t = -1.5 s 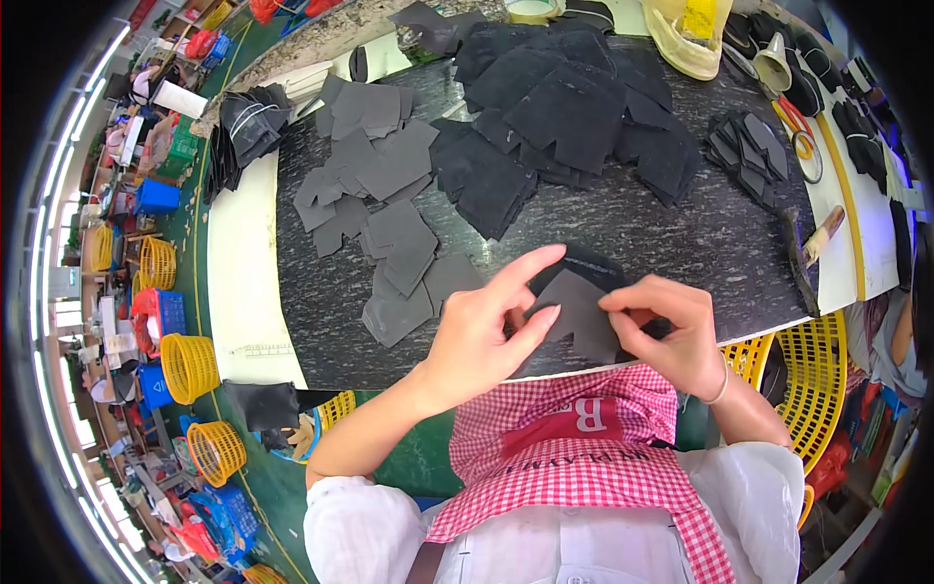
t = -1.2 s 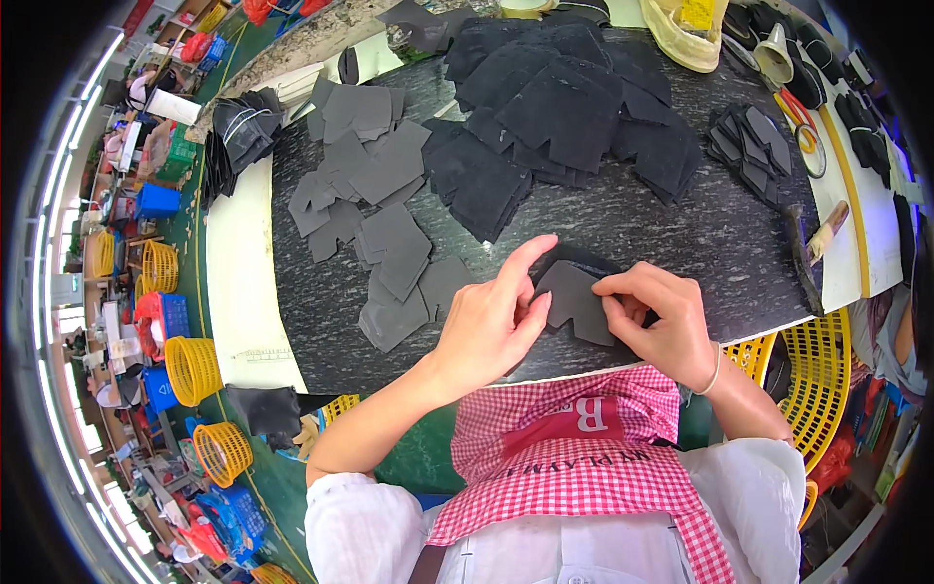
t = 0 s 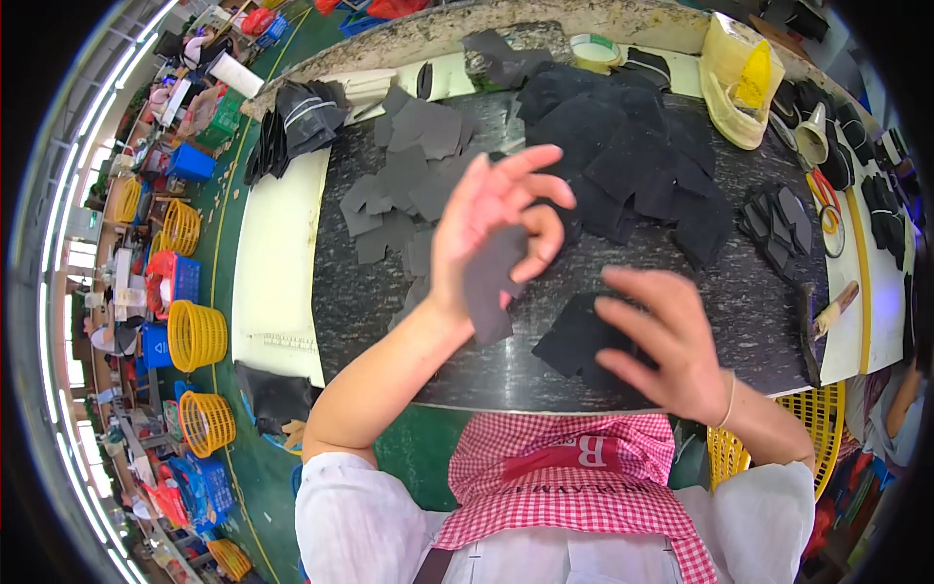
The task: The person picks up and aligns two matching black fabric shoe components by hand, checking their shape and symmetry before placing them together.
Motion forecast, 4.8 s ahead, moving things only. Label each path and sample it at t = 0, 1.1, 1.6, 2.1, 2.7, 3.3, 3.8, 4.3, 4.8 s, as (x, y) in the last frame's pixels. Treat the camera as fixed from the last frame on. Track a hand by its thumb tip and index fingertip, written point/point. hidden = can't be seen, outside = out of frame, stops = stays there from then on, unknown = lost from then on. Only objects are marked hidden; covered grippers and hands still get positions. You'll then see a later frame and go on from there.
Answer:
black notched fabric piece: (579, 336) (600, 304) (600, 304) (600, 304) hidden hidden hidden hidden hidden
gray notched fabric piece: (492, 280) (598, 352) (598, 352) (598, 352) (598, 352) (598, 352) hidden hidden hidden
black notched fabric piece: (638, 169) (638, 169) (644, 158) (627, 160) (581, 315) (581, 315) (581, 315) (581, 315) hidden
gray notched fabric piece: hidden (449, 184) (449, 184) (449, 184) (429, 173) (410, 172) (434, 192) (583, 328) (574, 324)
left hand: (474, 152)/(560, 152) (568, 374)/(605, 322) (627, 250)/(628, 184) (600, 223)/(609, 164) (421, 185)/(421, 180) (401, 154)/(409, 160) (419, 207)/(409, 157) (562, 316)/(565, 250) (547, 304)/(551, 258)
right hand: (606, 366)/(598, 314) (632, 310)/(631, 280) (680, 160)/(672, 127) (659, 139)/(652, 116) (494, 239)/(483, 223) (452, 176)/(447, 171) (479, 249)/(456, 204) (606, 315)/(599, 286) (581, 385)/(573, 278)

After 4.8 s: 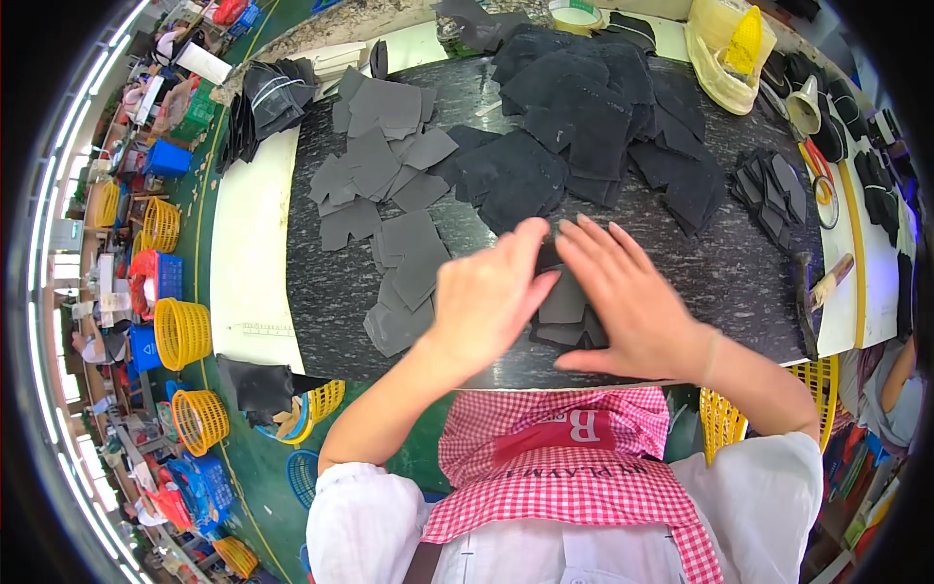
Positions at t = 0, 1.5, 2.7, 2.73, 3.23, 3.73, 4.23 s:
black notched fabric piece: (515, 178) (576, 225) (562, 313) (562, 313) (562, 313) (562, 313) hidden
gray notched fabric piece: hidden hidden (553, 340) (574, 348) (582, 343) (573, 341) (573, 341)
left hand: (534, 277)/(536, 228) (598, 335)/(611, 302) (392, 238)/(395, 208) (392, 236)/(398, 204) (543, 355)/(551, 292) (525, 352)/(526, 326) (579, 298)/(592, 248)
right hand: (572, 362)/(561, 249) (602, 260)/(593, 236) (553, 299)/(540, 285) (567, 304)/(552, 285) (601, 342)/(597, 291) (604, 272)/(603, 244) (700, 177)/(685, 156)

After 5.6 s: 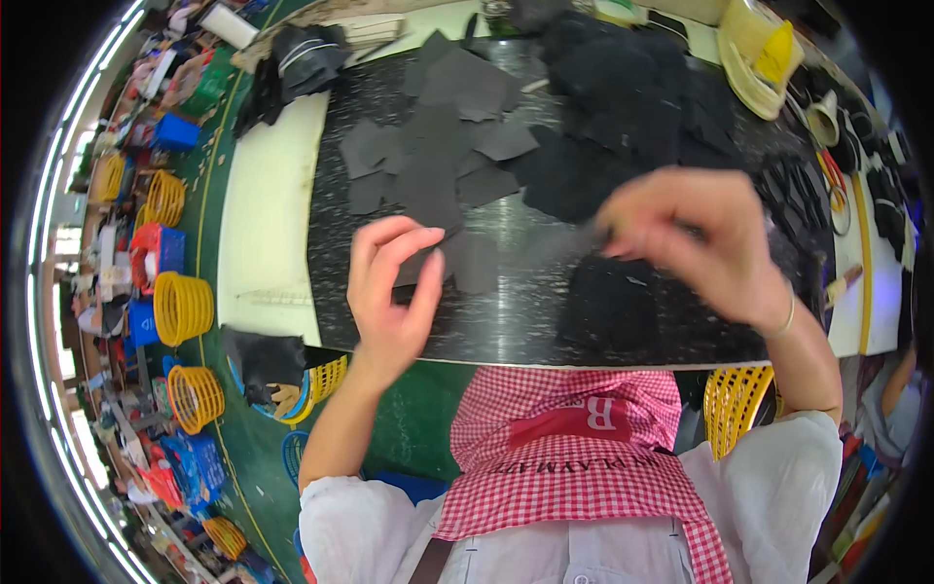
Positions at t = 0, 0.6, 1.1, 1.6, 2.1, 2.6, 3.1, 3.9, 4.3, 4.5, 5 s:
gray notched fabric piece: (552, 245) (612, 309) (613, 310) hidden hidden hidden hidden hidden hidden hidden hidden
black notched fabric piece: hidden (619, 208) (580, 198) (597, 305) (605, 285) (612, 267) (612, 267) hidden hidden hidden hidden
gray notched fabric piece: hidden hidden hidden hidden (432, 225) (578, 300) (606, 311) hidden hidden hidden hidden
black notched fabric piece: hidden hidden hidden (619, 204) (619, 204) (619, 204) (619, 204) (592, 305) (614, 289) stops
gray notched fabric piece: hidden hidden hidden hidden hidden hidden hidden hidden (374, 162) (470, 212) (417, 308)
gray notched fabric piece: hidden hidden hidden hidden hidden hidden hidden hidden (430, 204) (528, 254) (470, 263)
bunch of gray fabric pieces: hidden hidden hidden hidden hidden hidden hidden hidden (449, 116) (568, 214) (471, 188)
left hand: (446, 267)/(444, 222) (587, 317)/(596, 258) (576, 267)/(578, 254) (484, 216)/(487, 193) (380, 202)/(377, 195) (537, 295)/(536, 236) (585, 291)/(611, 245) (433, 200)/(443, 152) (363, 186)/(342, 176) (441, 217)/(416, 197) (374, 334)/(344, 313)
right hand: (619, 232)/(611, 217) (630, 312)/(640, 310) (607, 229)/(601, 211) (621, 323)/(614, 289) (485, 279)/(472, 256) (604, 288)/(581, 276) (627, 319)/(621, 281) (625, 299)/(613, 264) (480, 161)/(458, 135) (543, 163)/(503, 153) (485, 183)/(465, 151)

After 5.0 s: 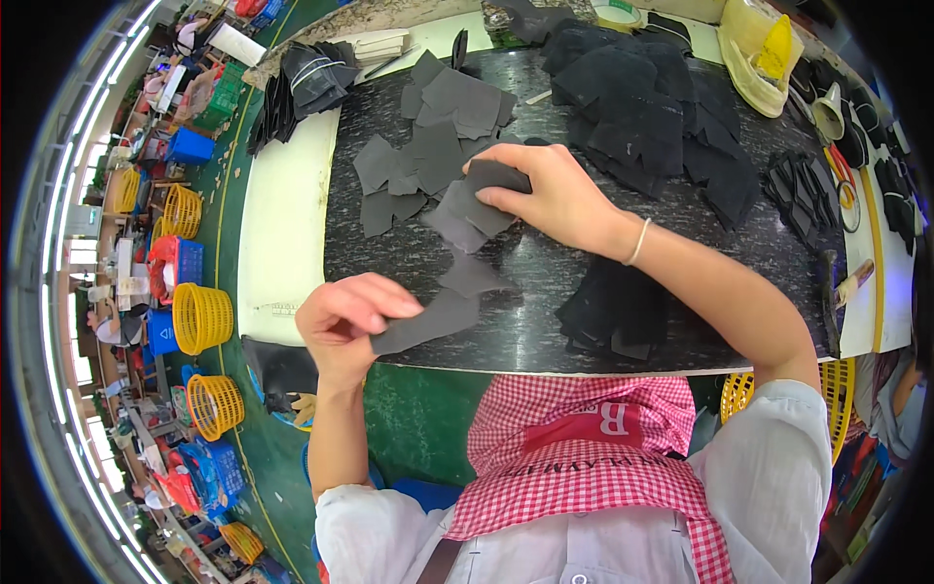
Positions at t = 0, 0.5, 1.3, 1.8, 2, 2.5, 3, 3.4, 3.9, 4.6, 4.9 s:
stack of black and gray fabric pieces: (614, 318) (614, 318) (614, 318) (614, 318) (614, 318) (614, 318) (614, 318) (614, 318) (579, 329) (794, 171) hidden
gray notched fabric piece: (426, 321) (471, 284) (501, 392) hidden hidden hidden (575, 314) (572, 318) (477, 283) (480, 268) (513, 242)
gray notched fabric piece: (474, 277) (549, 305) (645, 286) (615, 389) (602, 386) (602, 413) (621, 300) (616, 309) (567, 343) hidden hidden
bunch of gray fabric pieces: (476, 204) (501, 214) stops
left hand: (386, 347)/(358, 328) (458, 291)/(417, 277) (541, 389)/(513, 372) (577, 420)/(606, 410) (580, 424)/(603, 419) (564, 442)/(576, 435) (591, 312)/(595, 261) (588, 319)/(601, 284) (514, 277)/(503, 263) (494, 252)/(496, 239) (534, 238)/(536, 215)
right hand: (489, 199)/(468, 169) (554, 331)/(539, 288) (656, 251)/(638, 230) (628, 448)/(629, 397) (620, 439)/(621, 406) (678, 383)/(689, 374) (648, 314)/(649, 270) (640, 311)/(641, 293) (573, 381)/(561, 309) (795, 203)/(796, 141) (714, 161)/(706, 107)

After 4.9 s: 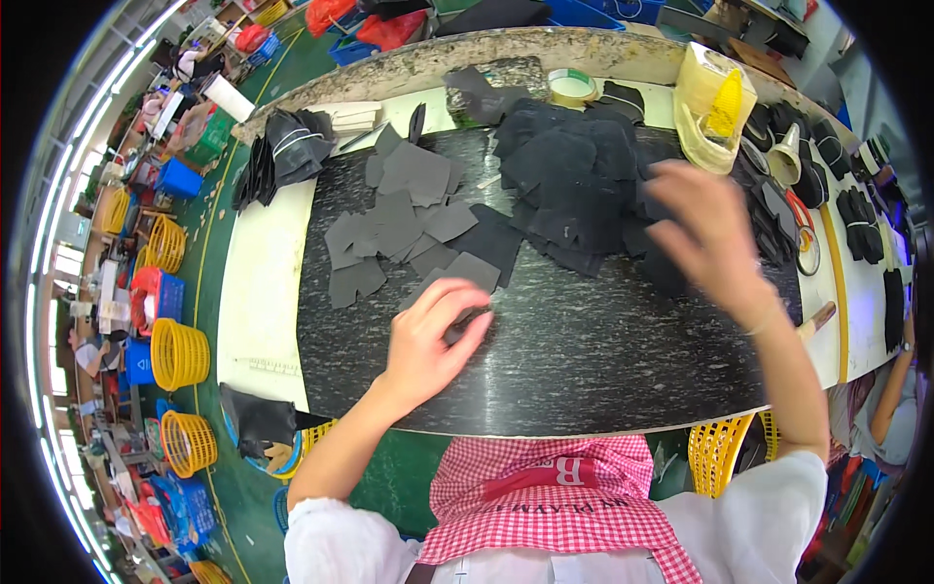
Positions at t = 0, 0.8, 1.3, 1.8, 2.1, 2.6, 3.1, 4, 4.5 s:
gray notched fabric piece: (461, 324) (575, 344) (557, 357) (564, 364) (564, 364) (564, 364) (564, 364) hidden hidden
bunch of gray fabric pieces: (464, 277) (464, 277) (464, 277) (431, 303) (464, 239) (497, 345) hidden hidden hidden
black notched fabric piece: (493, 239) (493, 239) (493, 239) (493, 239) (515, 254) (563, 343) (569, 315) stops
gray notched fabric piece: hidden hidden hidden hidden hidden hidden (590, 333) (571, 351) (541, 370)
gray notched fabric piece: hidden hidden hidden hidden hidden hidden (377, 323) (502, 429) (502, 407)
left hand: (488, 314)/(489, 294) (559, 341)/(554, 305) (512, 340)/(515, 304) (427, 325)/(413, 293) (451, 270)/(431, 247) (507, 356)/(499, 318) (391, 319)/(392, 304) (540, 366)/(550, 321) (536, 271)/(542, 256)
right hand: (667, 231)/(660, 180) (598, 360)/(594, 306) (594, 365)/(593, 356) (546, 290)/(521, 267) (556, 302)/(530, 278) (560, 357)/(553, 308) (616, 323)/(615, 307) (594, 344)/(594, 309) (575, 203)/(569, 184)

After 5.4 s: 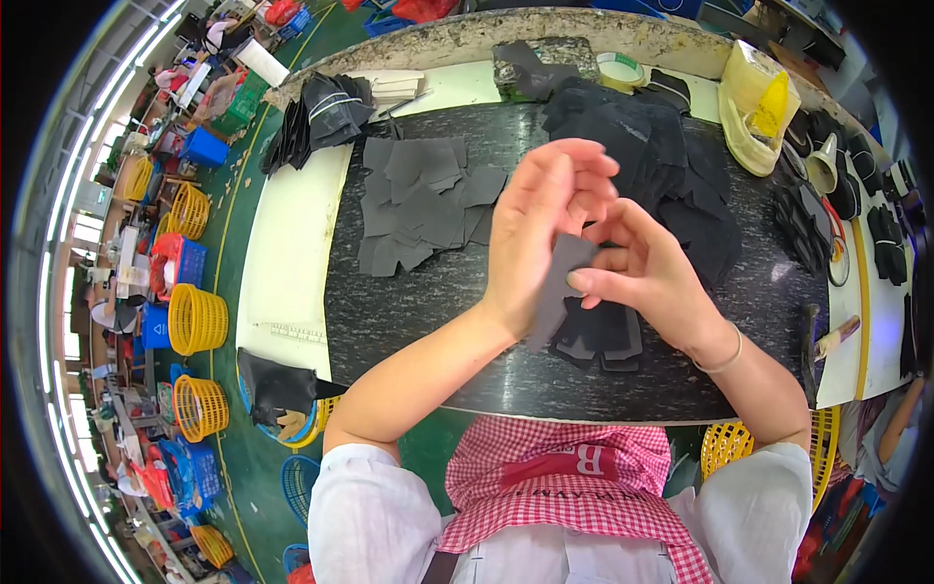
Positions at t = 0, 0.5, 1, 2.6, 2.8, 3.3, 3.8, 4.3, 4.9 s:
gray notched fabric piece: (558, 288) (581, 308) (577, 315) (764, 246) stops
gray notched fabric piece: hidden hidden hidden hidden hidden (445, 227) (429, 277) (526, 335) (537, 395)
left hand: (549, 166)/(592, 153) (564, 318)/(568, 260) (551, 320)/(553, 288) (488, 63)/(461, 42) (425, 156)/(425, 122) (422, 224)/(430, 191) (419, 265)/(423, 255) (510, 307)/(518, 299) (502, 385)/(508, 374)
right hand: (578, 277)/(575, 230) (613, 332)/(611, 303) (619, 355)/(611, 329) (619, 254)/(609, 226) (510, 206)/(493, 173) (477, 208)/(445, 189) (482, 212)/(443, 196) (539, 290)/(529, 308) (527, 242)/(515, 198)

